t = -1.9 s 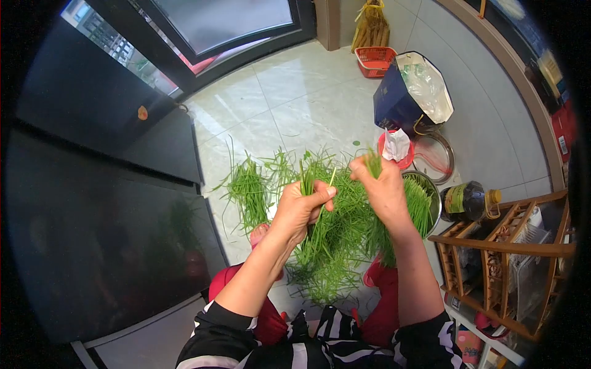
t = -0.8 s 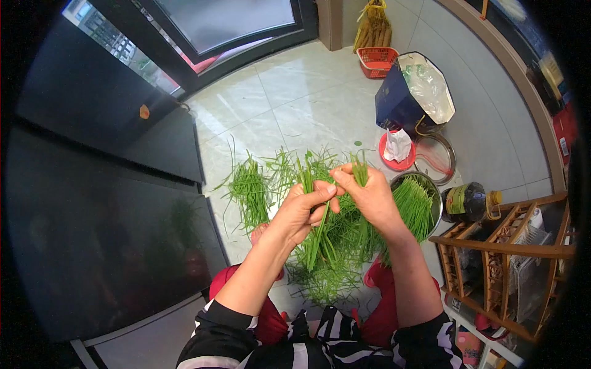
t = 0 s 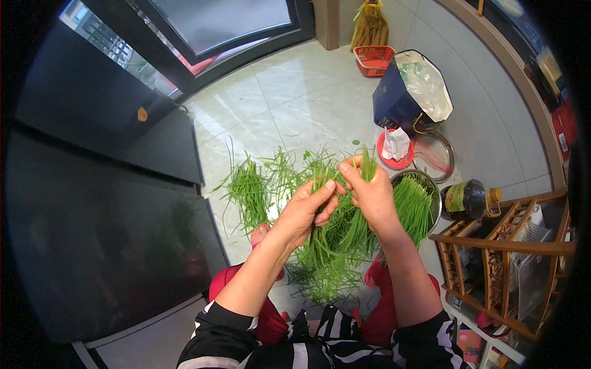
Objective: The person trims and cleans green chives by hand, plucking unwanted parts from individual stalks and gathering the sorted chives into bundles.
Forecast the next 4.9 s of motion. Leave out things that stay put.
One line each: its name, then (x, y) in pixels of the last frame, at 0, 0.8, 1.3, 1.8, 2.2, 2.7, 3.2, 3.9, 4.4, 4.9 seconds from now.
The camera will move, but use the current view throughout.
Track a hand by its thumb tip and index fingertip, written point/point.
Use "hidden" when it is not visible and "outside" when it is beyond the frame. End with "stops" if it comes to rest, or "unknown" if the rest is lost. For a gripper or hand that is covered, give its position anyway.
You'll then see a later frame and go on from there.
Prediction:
thick bundle of green chives: (361, 212) (376, 212) (369, 215) (367, 216) (370, 216) (360, 217) (363, 216) (387, 211) (369, 220) (376, 222)
small bunch of green chives: (319, 220) (288, 200) (302, 205) (301, 207) (303, 205) (311, 214) (316, 216) (253, 189) (303, 204) (277, 199)
left hand: (333, 183)/(340, 192) (311, 172)/(312, 177) (330, 185)/(325, 186) (326, 183)/(324, 185) (326, 183)/(324, 182) (330, 185)/(329, 190) (333, 193)/(336, 196) (251, 155)/(254, 164) (332, 183)/(330, 183) (291, 162)/(293, 165)
right hand: (343, 166)/(344, 173) (354, 162)/(352, 171) (342, 167)/(343, 174) (335, 175)/(336, 181) (350, 170)/(350, 179) (337, 171)/(338, 180) (339, 169)/(337, 179) (369, 155)/(371, 162) (334, 179)/(336, 181) (340, 181)/(347, 186)

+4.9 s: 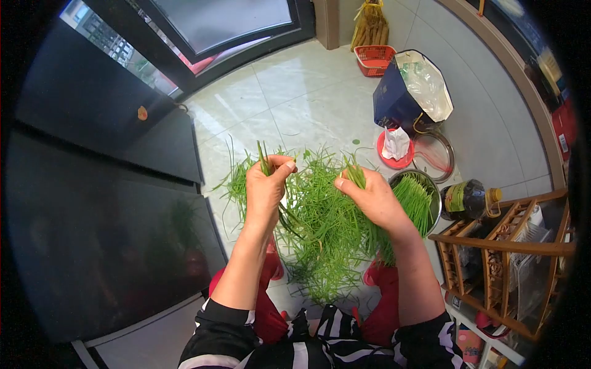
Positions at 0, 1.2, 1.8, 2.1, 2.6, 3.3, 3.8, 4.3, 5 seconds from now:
thick bundle of green chives: (376, 221) (376, 212) (363, 217) (380, 219) (370, 221) (375, 215) (391, 203) (371, 210) (402, 195)
small bunch of green chives: (277, 197) (279, 191) (298, 207) (285, 201) (303, 205) (293, 206) (284, 193) (320, 187) (263, 191)
left hand: (291, 161)/(293, 164) (283, 160)/(301, 163) (329, 180)/(327, 180) (306, 170)/(303, 169) (330, 182)/(324, 182) (324, 179)/(324, 176) (294, 190)/(295, 186) (343, 186)/(338, 174) (285, 169)/(280, 174)
right hand: (340, 180)/(347, 185) (363, 155)/(358, 158) (336, 176)/(333, 177) (348, 176)/(349, 173) (336, 178)/(338, 176) (347, 171)/(348, 175) (392, 144)/(389, 145) (356, 158)/(355, 166) (430, 140)/(421, 143)

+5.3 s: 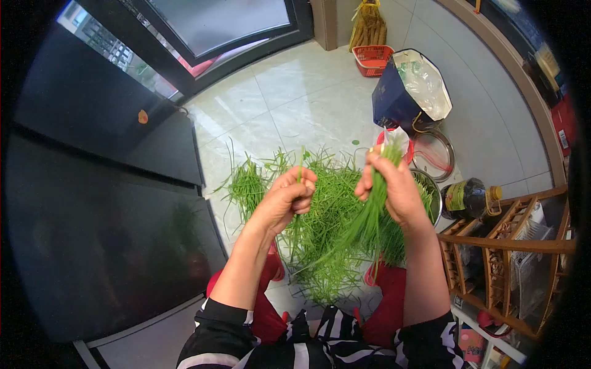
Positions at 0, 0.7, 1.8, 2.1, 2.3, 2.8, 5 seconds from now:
thick bundle of green chives: (373, 208) (375, 208) (370, 211) (361, 207) (372, 194) (400, 209) outside
small bunch of green chives: (299, 199) hidden (315, 206) (322, 201) hidden hidden hidden
left hand: (312, 189)/(313, 180) (284, 169)/(288, 179) (327, 189)/(328, 195) (331, 190)/(331, 194) (324, 198)/(322, 200) (252, 186)/(254, 184) unknown
right hand: (374, 152)/(368, 164) (363, 154)/(356, 160) (357, 154)/(357, 170) (361, 151)/(353, 158) (407, 137)/(394, 143) (450, 162)/(436, 164) unknown

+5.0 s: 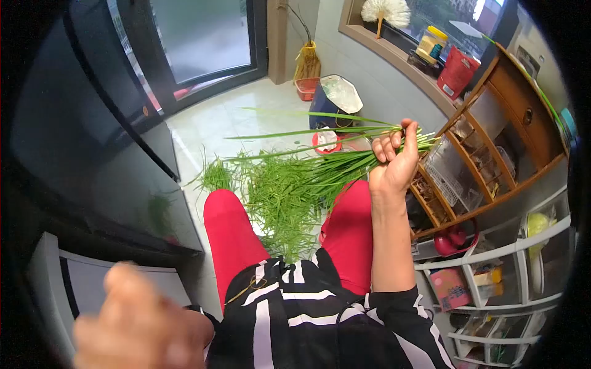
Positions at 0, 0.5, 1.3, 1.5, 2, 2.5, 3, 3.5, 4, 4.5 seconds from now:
thick bundle of green chives: (351, 162) (358, 156) (343, 154) (341, 154) (352, 146) (345, 148) (333, 152) (336, 155) (330, 158) (331, 160)
left hand: outside (305, 192)/(308, 181) (313, 179)/(313, 173) (311, 175)/(311, 171) (280, 182)/(280, 182) (298, 189)/(299, 182) (316, 182)/(313, 175) (290, 198)/(292, 201) (283, 172)/(279, 164) (250, 167)/(256, 177)
right hand: (419, 125)/(405, 123) (429, 126)/(416, 122) (406, 120)/(392, 118) (405, 121)/(390, 119) (413, 127)/(403, 125) (407, 128)/(398, 126) (395, 125)/(385, 124) stops

